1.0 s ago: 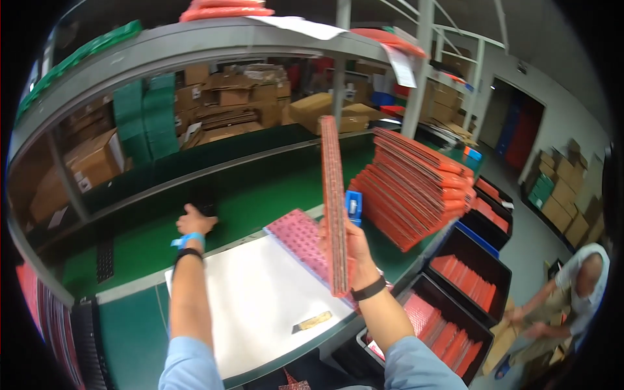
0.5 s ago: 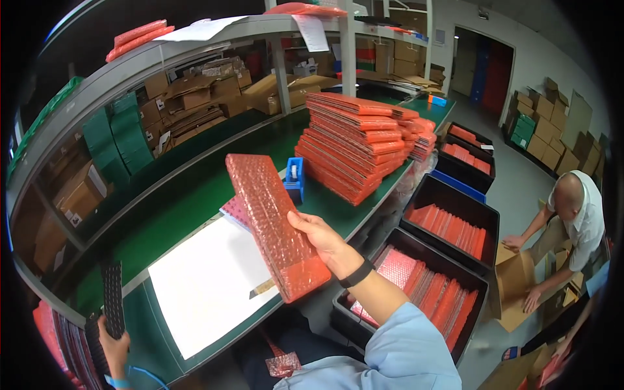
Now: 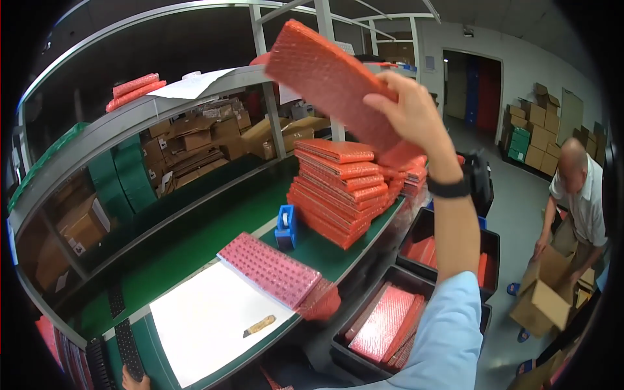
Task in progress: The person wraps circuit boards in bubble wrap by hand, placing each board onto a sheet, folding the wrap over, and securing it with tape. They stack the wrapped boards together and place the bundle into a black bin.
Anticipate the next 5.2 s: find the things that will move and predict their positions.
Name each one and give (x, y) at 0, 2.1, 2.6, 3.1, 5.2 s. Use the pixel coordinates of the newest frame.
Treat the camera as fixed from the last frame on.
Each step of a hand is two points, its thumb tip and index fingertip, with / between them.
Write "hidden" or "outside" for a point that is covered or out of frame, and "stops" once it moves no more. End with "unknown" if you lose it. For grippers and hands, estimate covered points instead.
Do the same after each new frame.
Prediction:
red bubble-wrapped board bundle: (341, 95) (382, 147) hidden hidden hidden
black circuit board: (129, 349) (134, 352) (134, 352) (141, 359) (134, 357)
right hand: (365, 103)/(369, 87) (402, 143)/(404, 139) (401, 160)/(400, 154) (420, 192)/(417, 185) unknown

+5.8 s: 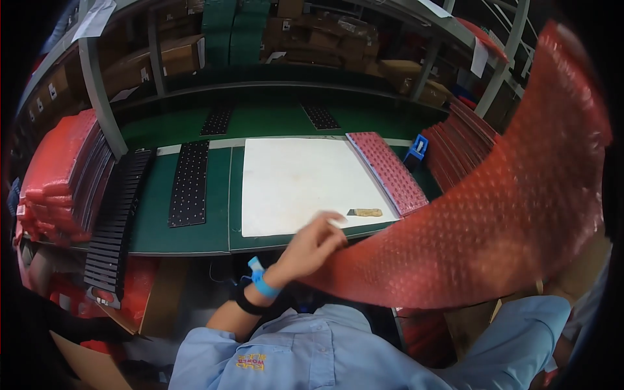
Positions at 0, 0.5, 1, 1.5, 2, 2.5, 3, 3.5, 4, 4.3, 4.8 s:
red bubble wrap strip: (497, 219) (301, 125) (310, 186) (300, 168) (307, 187) (301, 191) (301, 191) (297, 178) (299, 185) (300, 189) (310, 203)
black circuit board: (321, 116) (321, 116) (321, 116) (345, 98) (302, 115) (307, 154) (310, 160) (309, 150) (320, 150) (328, 152) (334, 90)
left hand: (346, 252)/(345, 225) (332, 251)/(334, 241) (310, 256)/(304, 244) (317, 248)/(317, 227) (335, 254)/(334, 244) (334, 258)/(333, 248) (333, 259)/(332, 251) (324, 220)/(325, 201) (327, 233)/(330, 215) (326, 231)/(329, 213) (314, 201)/(290, 172)

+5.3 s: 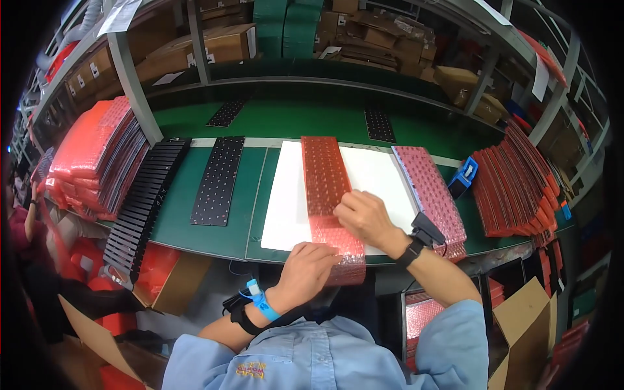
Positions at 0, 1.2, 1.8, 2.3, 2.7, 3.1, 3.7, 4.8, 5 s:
red bubble wrap strip: (330, 200) (303, 192) (295, 188) (345, 250) (315, 194) (315, 195) (324, 197) (308, 205) (344, 205)
black circuit board: (379, 124) (321, 173) (309, 173) (321, 166) hidden hidden hidden hidden hidden
black circuit board: (226, 113) (226, 113) (226, 113) (226, 113) (226, 113) (226, 113) (302, 85) (303, 173) (308, 179)
left hand: (328, 265)/(339, 252) (311, 250)/(320, 241) (323, 232)/(328, 213) (337, 253)/(345, 237) (330, 272)/(342, 254) (327, 287)/(339, 279) (323, 296)/(338, 290) (330, 258)/(342, 242) (325, 261)/(338, 246)
right hand: (341, 214)/(346, 213) (318, 196)/(335, 175) (319, 173)/(332, 156) (326, 134)/(324, 123) (339, 189)/(332, 179) (321, 220)/(314, 198) (302, 115)/(312, 104) (328, 148)/(333, 133) (323, 162)/(324, 150)

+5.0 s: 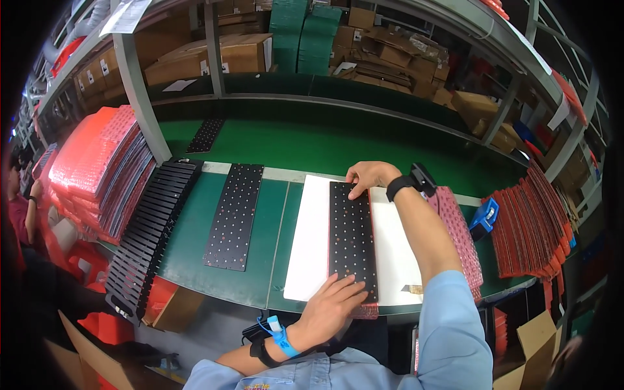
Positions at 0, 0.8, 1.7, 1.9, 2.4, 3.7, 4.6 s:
red bubble wrap strip: (371, 249) (354, 237) (347, 213) (347, 213) (347, 213) (353, 225) (354, 244)
black circuit board: (206, 135) (206, 135) (242, 129) (253, 125) (312, 220) (371, 150) hidden
left hand: (351, 307)/(365, 293) (361, 319)/(371, 305) (313, 310)/(304, 305) (310, 305)/(305, 300) (309, 291)/(313, 292) (352, 298)/(361, 279) (354, 338)/(364, 333)
right hand: (351, 199)/(350, 184) (358, 256)/(351, 246) (228, 147)/(240, 135) (246, 139)/(256, 128) (341, 251)/(354, 231) (380, 117)/(385, 99) (217, 219)/(236, 197)

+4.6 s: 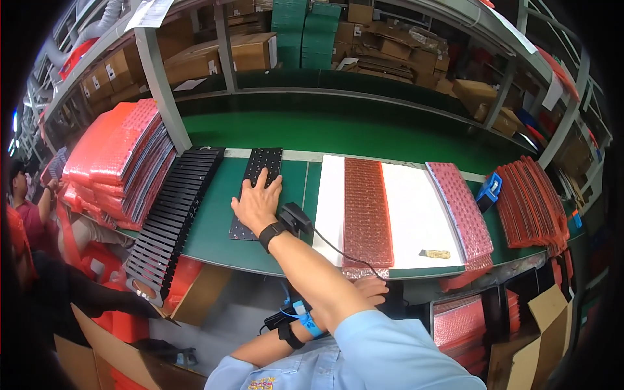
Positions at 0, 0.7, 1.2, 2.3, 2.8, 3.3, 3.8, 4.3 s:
red bubble wrap strip: (367, 214) (347, 220) (387, 218) (351, 207) (354, 200) (359, 195) (360, 191) (357, 185)
black circuit board: (256, 192) (363, 212) (366, 208) hidden hidden hidden hidden hidden
small knife with tan handle: (435, 253) (435, 253) (435, 253) (435, 253) (432, 253) (430, 252) (358, 250) (420, 245)
left hand: (373, 306)/(383, 300) (360, 316)/(372, 312) (369, 270)/(383, 254) (366, 267)/(370, 252) (371, 286)/(378, 275) (356, 270)/(363, 259) (365, 280)/(370, 270) (352, 335)/(353, 331)
right hand: (235, 199)/(253, 179) (344, 219)/(356, 197) (365, 166)/(372, 147) (364, 180)/(370, 158) (349, 235)/(353, 199) (429, 253)/(432, 243) (365, 248)/(356, 244) (418, 239)/(416, 230)

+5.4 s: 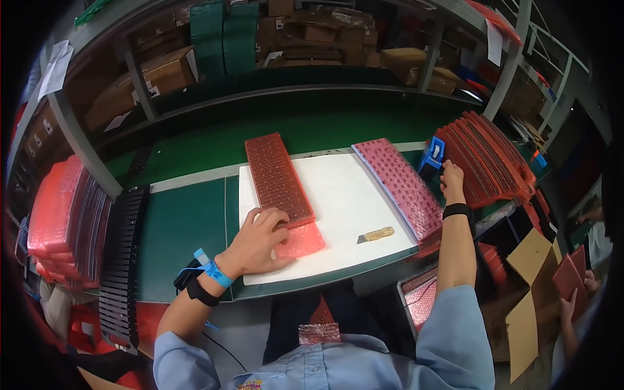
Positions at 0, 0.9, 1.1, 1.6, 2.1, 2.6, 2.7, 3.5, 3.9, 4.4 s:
red bubble wrap strip: (280, 187) (280, 183) (279, 184) (274, 185) (276, 177) (280, 180) (280, 178) (313, 139) (309, 147) (433, 85)
black circuit board: (139, 161) (139, 161) (139, 161) (139, 161) (139, 161) (139, 161) (139, 161) (139, 161) (139, 161) (230, 128)
left hand: (287, 244)/(281, 237) (272, 211)/(267, 210) (271, 211)/(267, 210) (272, 210)/(267, 209) (276, 216)/(271, 214) (276, 211)/(271, 209) (276, 209)/(270, 209) (318, 155)/(301, 114) (314, 159)/(297, 121) (233, 132)/(222, 120)
right hand: (446, 160)/(441, 164) (437, 153)/(437, 158) (439, 152)/(438, 154) (406, 173)/(408, 175) (295, 218)/(296, 207) (284, 173)/(299, 169) (282, 170)/(294, 168) (329, 146)/(306, 145) (320, 150)/(300, 149) (458, 107)/(456, 101)

